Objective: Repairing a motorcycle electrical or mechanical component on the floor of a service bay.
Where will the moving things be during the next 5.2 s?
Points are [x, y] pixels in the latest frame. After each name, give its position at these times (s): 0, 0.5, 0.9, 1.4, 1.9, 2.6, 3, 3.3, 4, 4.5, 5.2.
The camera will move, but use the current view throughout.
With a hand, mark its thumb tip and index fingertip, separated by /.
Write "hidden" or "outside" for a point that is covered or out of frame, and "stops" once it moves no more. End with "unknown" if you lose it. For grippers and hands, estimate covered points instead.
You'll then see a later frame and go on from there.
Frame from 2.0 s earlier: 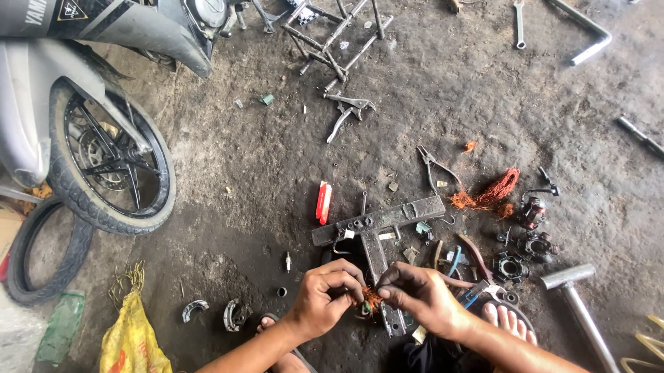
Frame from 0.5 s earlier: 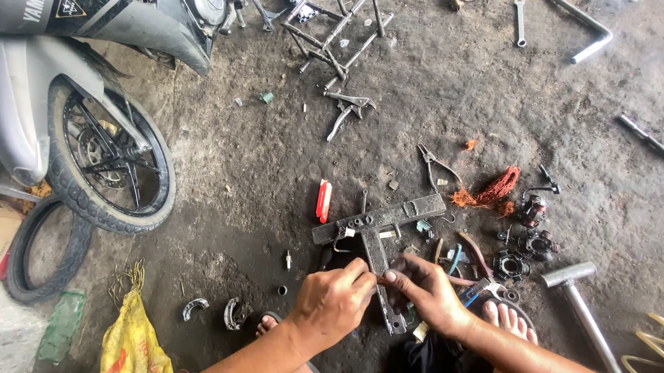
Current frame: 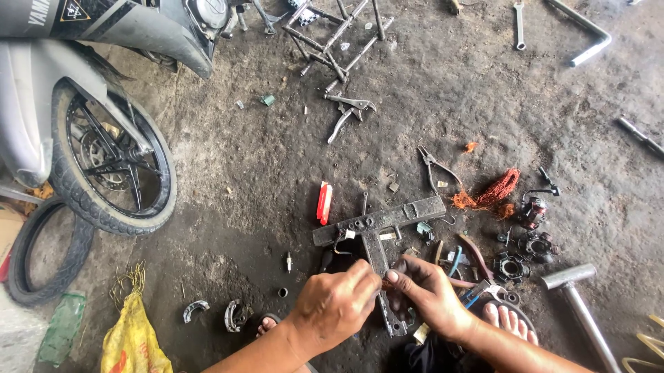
small frayed copper wire coil: [383, 284] [379, 289] [372, 286] [369, 296] [375, 292] [382, 297] [379, 296] [382, 300] [378, 295] stops
left hand: [373, 291]/[374, 282] [370, 292]/[364, 280] [359, 263]/[358, 263] [370, 281]/[368, 279] [373, 291]/[369, 283] [374, 304]/[375, 290] [372, 293]/[366, 288] [371, 303]/[370, 296] [366, 292]/[363, 287] [362, 290]/[361, 286] [359, 291]/[358, 287]
right hand: [392, 276]/[392, 286] [389, 279]/[389, 288] [391, 268]/[386, 278] [386, 289]/[381, 284] [387, 280]/[389, 284] [388, 281]/[390, 284] [388, 275]/[386, 295] [389, 283]/[378, 287] [391, 294]/[380, 283] [393, 289]/[384, 281] [394, 303]/[384, 293]

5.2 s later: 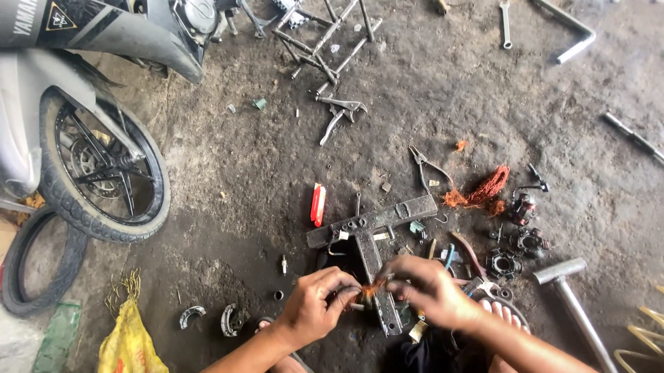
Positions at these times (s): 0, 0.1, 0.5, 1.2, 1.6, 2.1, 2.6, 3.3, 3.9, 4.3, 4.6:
left hand: [354, 292]/[353, 288] [355, 293]/[353, 289] [368, 302]/[358, 275] [376, 304]/[374, 285] [373, 294]/[369, 285] [360, 272]/[358, 270] [367, 277]/[364, 270] [363, 274]/[362, 275] [361, 280]/[356, 273] [368, 284]/[363, 276] [368, 286]/[366, 272]
right hand: [390, 302]/[379, 293] [396, 292]/[385, 277] [401, 299]/[385, 279] [385, 293]/[378, 290] [380, 305]/[370, 286] [381, 290]/[367, 277] [372, 300]/[376, 289] [383, 289]/[372, 283] [378, 287]/[373, 286] [384, 283]/[377, 280] [384, 288]/[379, 285]

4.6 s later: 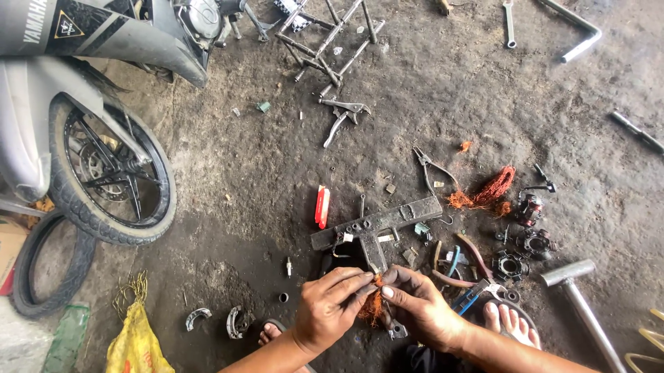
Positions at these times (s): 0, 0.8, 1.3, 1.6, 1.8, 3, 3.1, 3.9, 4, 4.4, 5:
small frayed copper wire coil: [375, 298] [380, 303] [381, 308] [378, 305] [379, 301] [391, 282] [393, 284] [389, 286] [389, 287] [386, 284] [392, 286]
left hand: [371, 286]/[369, 273] [379, 289]/[375, 278] [378, 295]/[375, 287] [378, 293]/[368, 271] [374, 283]/[367, 273] [388, 277]/[391, 268] [388, 274]/[388, 267] [359, 263]/[365, 258] [367, 260]/[365, 250] [372, 266]/[371, 259] [380, 273]/[380, 265]
right hand: [386, 288]/[382, 285] [391, 291]/[379, 286] [392, 294]/[381, 291] [390, 289]/[378, 284] [388, 285]/[375, 282] [394, 287]/[397, 285] [394, 286]/[397, 284] [394, 293]/[402, 286] stops

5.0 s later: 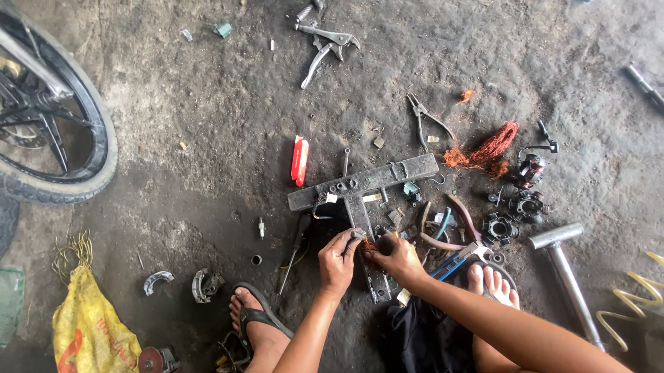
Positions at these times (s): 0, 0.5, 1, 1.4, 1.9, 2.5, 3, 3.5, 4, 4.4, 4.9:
silver metal hammer: [569, 274] [569, 274] [569, 274] [569, 274] [569, 274] [540, 258] [399, 250] [402, 252] [404, 254] [400, 251] [408, 247]
right hand: [368, 253]/[378, 249] [367, 254]/[379, 248] [367, 253]/[378, 248] [369, 252]/[375, 252] [491, 245]/[497, 221] [526, 266]/[536, 259] [401, 264]/[410, 257] [403, 267]/[413, 257] [401, 269]/[412, 259] [401, 269]/[411, 259] [408, 264]/[417, 257]

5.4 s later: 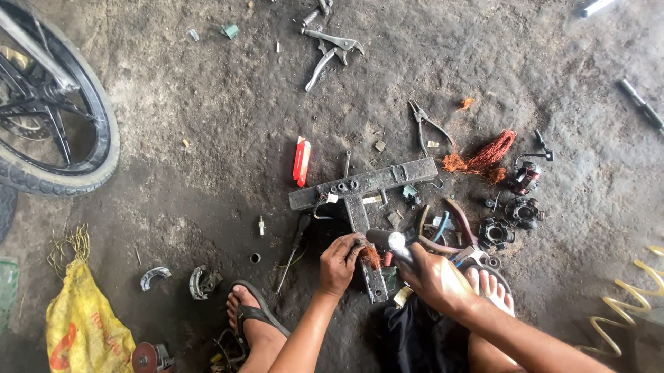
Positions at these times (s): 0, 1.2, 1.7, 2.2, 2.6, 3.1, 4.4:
silver metal hammer: [403, 250] [394, 251] [390, 267] [393, 268] [400, 250] [390, 264] [530, 247]
right hand: [403, 267]/[412, 260] [397, 269]/[408, 259] [392, 279]/[405, 266] [391, 280]/[403, 269] [400, 268]/[411, 257] [392, 278]/[402, 265] [502, 246]/[513, 240]

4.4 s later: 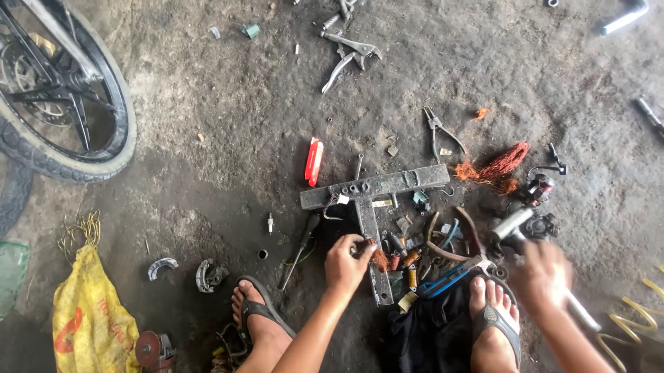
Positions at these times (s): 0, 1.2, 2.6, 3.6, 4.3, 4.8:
small frayed copper wire coil: [378, 257] [415, 229] [417, 236] [416, 238] [410, 234] [445, 205]
silver metal hammer: [537, 257] [556, 255] stops
left hand: [375, 245]/[361, 241] [409, 224]/[403, 215] [411, 236]/[411, 230] [410, 241]/[407, 232] [407, 235]/[408, 234] [416, 224]/[409, 204]
right hand: [508, 254]/[520, 249] [412, 242]/[416, 228] [417, 251]/[420, 231] [413, 253]/[424, 233] [414, 249]/[418, 230] [446, 225]/[449, 205]

